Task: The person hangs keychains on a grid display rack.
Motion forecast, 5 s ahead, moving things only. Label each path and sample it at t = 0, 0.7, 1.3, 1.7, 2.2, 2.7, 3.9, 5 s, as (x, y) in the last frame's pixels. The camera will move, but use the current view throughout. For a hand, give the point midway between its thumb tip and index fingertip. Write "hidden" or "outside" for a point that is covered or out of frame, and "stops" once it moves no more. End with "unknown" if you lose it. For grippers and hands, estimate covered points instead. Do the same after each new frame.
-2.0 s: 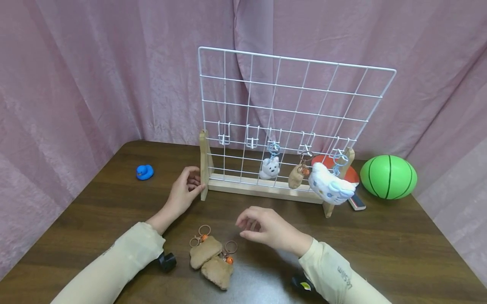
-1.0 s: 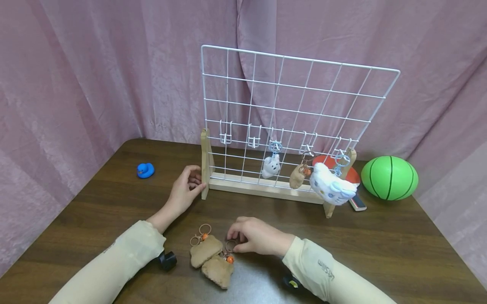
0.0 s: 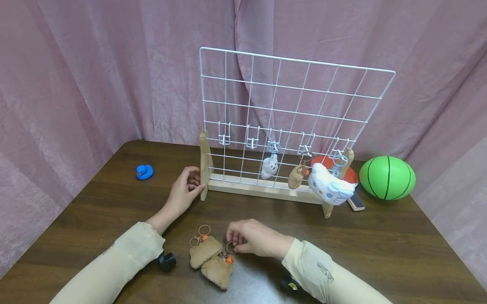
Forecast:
brown plush keychain with orange bead: (218, 272) (218, 272) (232, 263) (244, 246) (245, 219) (252, 214) (254, 177) (251, 175)
right hand: (230, 245) (234, 241) (238, 234) (244, 220) (249, 198) (252, 187) (255, 152) (251, 149)

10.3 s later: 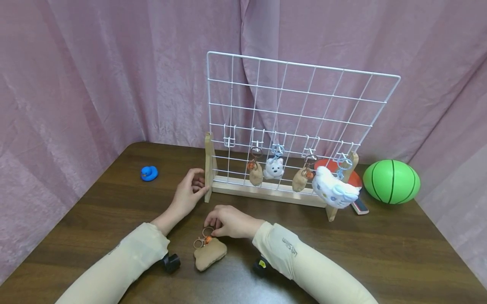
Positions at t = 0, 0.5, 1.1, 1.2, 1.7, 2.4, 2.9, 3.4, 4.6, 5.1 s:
brown plush keychain with orange bead: (210, 253) (210, 253) (210, 253) (210, 253) (210, 254) (212, 254) (212, 242) (216, 232) (227, 195) (231, 177)
right hand: (207, 230) (208, 231) (209, 228) (209, 228) (210, 226) (212, 223) (211, 218) (215, 209) (227, 166) (232, 150)

